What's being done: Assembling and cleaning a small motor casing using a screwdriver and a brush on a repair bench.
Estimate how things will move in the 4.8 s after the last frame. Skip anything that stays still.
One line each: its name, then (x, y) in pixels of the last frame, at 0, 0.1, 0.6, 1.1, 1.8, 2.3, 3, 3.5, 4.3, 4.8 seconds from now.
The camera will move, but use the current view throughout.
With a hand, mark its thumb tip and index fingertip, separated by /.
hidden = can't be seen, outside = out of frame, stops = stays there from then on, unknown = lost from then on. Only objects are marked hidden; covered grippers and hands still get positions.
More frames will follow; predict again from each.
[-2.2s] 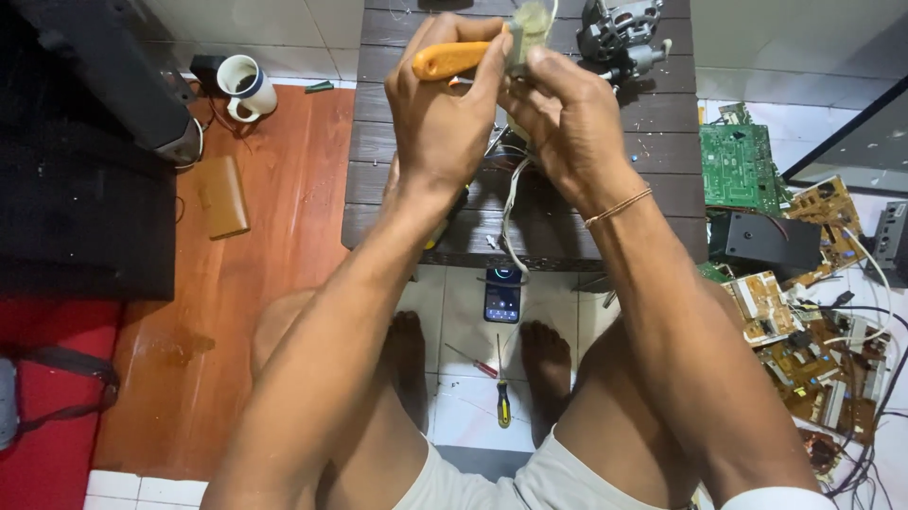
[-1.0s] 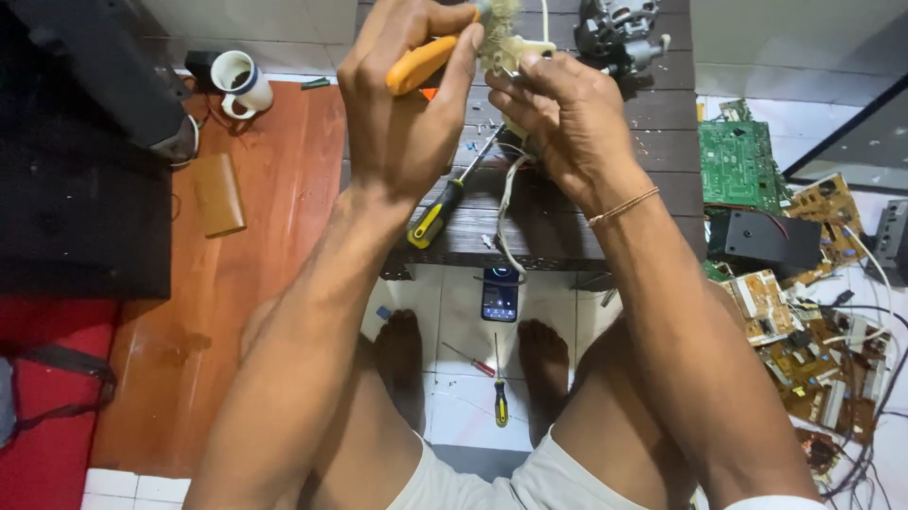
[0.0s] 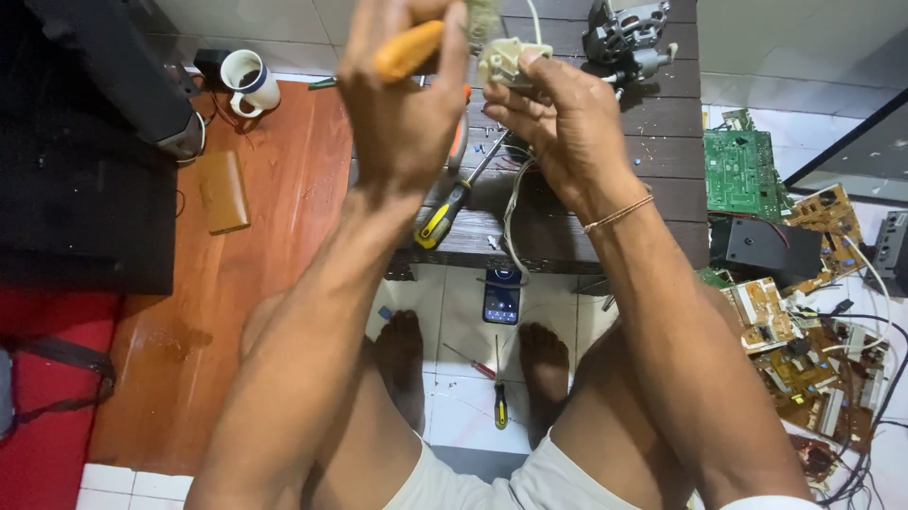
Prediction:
orange-handled paintbrush: (430, 38) (405, 36) (484, 82) (493, 117) (472, 57) (460, 68) (467, 82) (461, 50) (470, 82) (469, 64)
cream plastic gearbox cover with long rod: (511, 60) (519, 51) (536, 53) (549, 30) (529, 52) (507, 62) (540, 32) (521, 44) (537, 23) (535, 34)
left hand: (459, 17)/(452, 20) (439, 10)/(425, 36) (507, 64)/(497, 66) (514, 112)/(501, 117) (504, 41)/(493, 41) (464, 77)/(480, 15) (498, 63)/(489, 76) (486, 35)/(476, 44) (491, 77)/(482, 80) (494, 48)/(490, 44)
right hand: (530, 63)/(510, 61) (543, 50)/(523, 56) (543, 54)/(531, 64) (582, 28)/(555, 33) (541, 50)/(527, 60) (531, 54)/(514, 70) (568, 33)/(542, 39) (544, 47)/(523, 50) (576, 23)/(543, 28) (547, 38)/(530, 42)

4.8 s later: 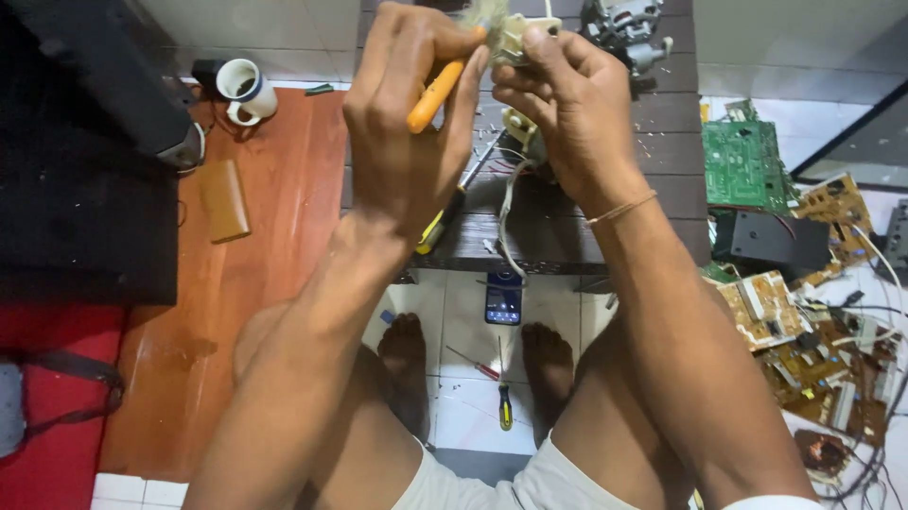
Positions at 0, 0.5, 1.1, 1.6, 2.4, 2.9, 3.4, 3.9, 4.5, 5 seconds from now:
orange-handled paintbrush: (451, 72) (453, 103) (413, 39) (410, 33) (424, 42) (424, 39) (422, 49) (381, 29) (395, 39) (374, 32)
cream plastic gearbox cover with long rod: (522, 37) (506, 57) (476, 79) (483, 75) (485, 80) (488, 66) (482, 76) (481, 76) (495, 61) (503, 53)
left hand: (476, 55)/(470, 52) (461, 104)/(478, 85) (458, 40)/(429, 53) (441, 34)/(428, 25) (453, 39)/(441, 33) (463, 37)/(452, 26) (448, 54)/(442, 46) (407, 42)/(387, 56) (424, 44)/(411, 33) (409, 31)/(395, 25)
right hand: (533, 41)/(517, 44) (510, 57)/(500, 60) (496, 70)/(479, 72) (503, 64)/(486, 72) (485, 107)/(477, 90) (481, 105)/(469, 78) (484, 108)/(476, 83) (491, 97)/(484, 73) (505, 76)/(494, 62) (522, 63)/(507, 56)

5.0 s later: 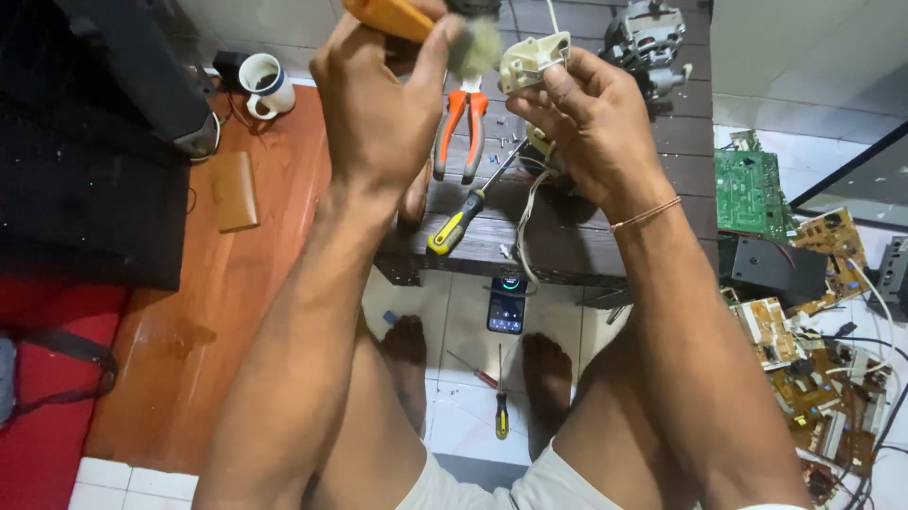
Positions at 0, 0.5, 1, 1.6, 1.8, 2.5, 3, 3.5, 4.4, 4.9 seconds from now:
orange-handled paintbrush: (421, 27) (454, 35) (436, 38) (408, 39) (425, 38) (527, 44) (506, 27) (387, 25) (437, 126) (437, 115)
cream plastic gearbox cover with long rod: (532, 60) (536, 53) (539, 57) (567, 51) (577, 72) (641, 175) (672, 157) (645, 137) (645, 103) (617, 113)
left hand: (455, 29)/(442, 22) (489, 32)/(479, 27) (487, 36)/(478, 27) (436, 47)/(434, 53) (449, 46)/(445, 57) (541, 56)/(536, 66) (504, 43)/(500, 50) (403, 36)/(398, 27) (418, 131)/(412, 74) (532, 120)/(524, 95)
right hand: (550, 71)/(535, 63) (554, 64)/(534, 49) (558, 71)/(534, 45) (639, 30)/(617, 82) (627, 56)/(592, 67) (674, 174)/(641, 129) (713, 151)/(665, 125) (677, 141)/(645, 116) (685, 103)/(662, 102) (657, 114)/(620, 94)

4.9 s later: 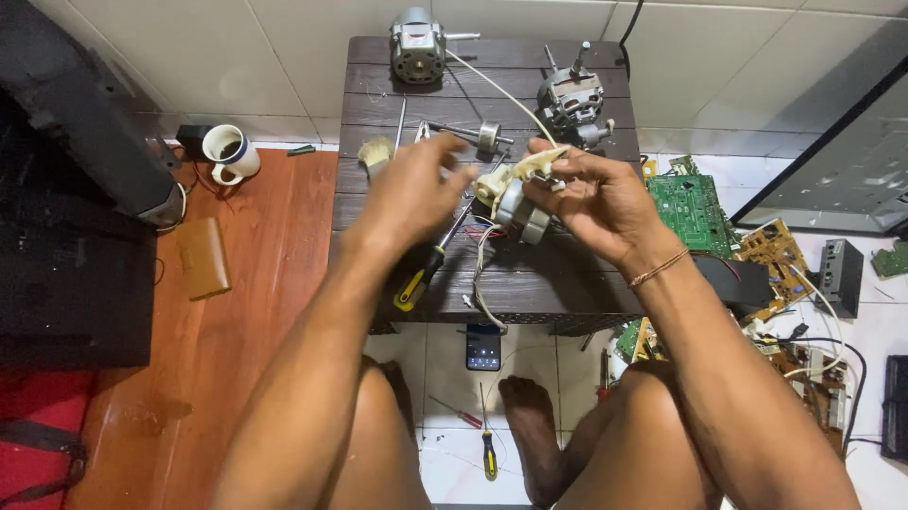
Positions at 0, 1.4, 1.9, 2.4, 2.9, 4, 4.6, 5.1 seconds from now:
cream plastic gearbox cover with long rod: (538, 163) (542, 126) (529, 149) (516, 174) (519, 172) stops
left hand: (469, 172)/(462, 151) (532, 178)/(521, 172) (484, 163)/(477, 161) (503, 167)/(498, 159) (503, 167)/(507, 155) (510, 160)/(515, 154) (513, 157)/(516, 154) (519, 158)/(514, 161)
right hand: (567, 163)/(539, 147) (573, 129)/(538, 108) (547, 153)/(528, 115) (530, 183)/(510, 128) (535, 180)/(515, 129) (543, 170)/(523, 139) (552, 162)/(520, 138) (546, 173)/(523, 144)

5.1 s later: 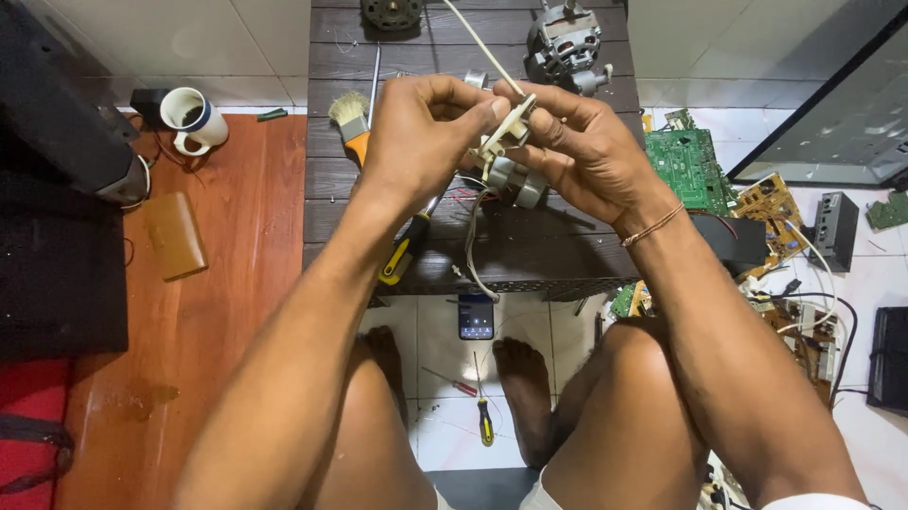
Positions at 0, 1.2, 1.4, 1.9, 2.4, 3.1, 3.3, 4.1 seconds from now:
left hand: (502, 109)/(497, 114) (503, 121)/(503, 115) (502, 119)/(506, 114) (495, 125)/(503, 114) (494, 133)/(497, 126) (487, 125)/(497, 118) (487, 129)/(495, 117) (498, 124)/(502, 118)

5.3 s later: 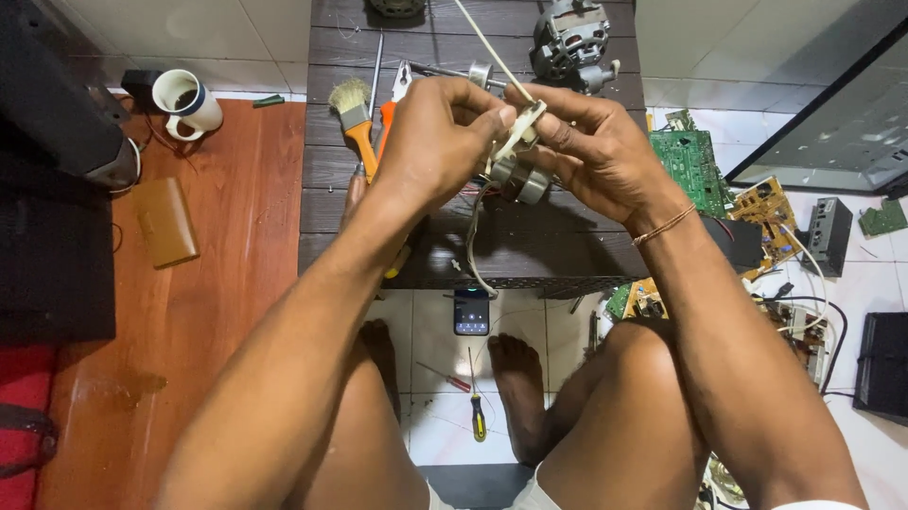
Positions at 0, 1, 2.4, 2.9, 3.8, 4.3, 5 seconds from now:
cream plastic gearbox cover with long rod: (521, 127) (524, 125) (535, 120) (532, 120) (536, 116) (528, 119) (522, 120)
left hand: (502, 118)/(498, 125) (490, 121)/(488, 108) (511, 121)/(512, 115) (507, 116)/(509, 114) (524, 139)/(530, 125) (516, 134)/(516, 134) (508, 131)/(504, 131)
right hand: (541, 129)/(519, 93) (556, 122)/(528, 84) (560, 115)/(533, 80) (555, 118)/(530, 84) (555, 113)/(532, 85) (547, 119)/(525, 89) (543, 134)/(517, 96)

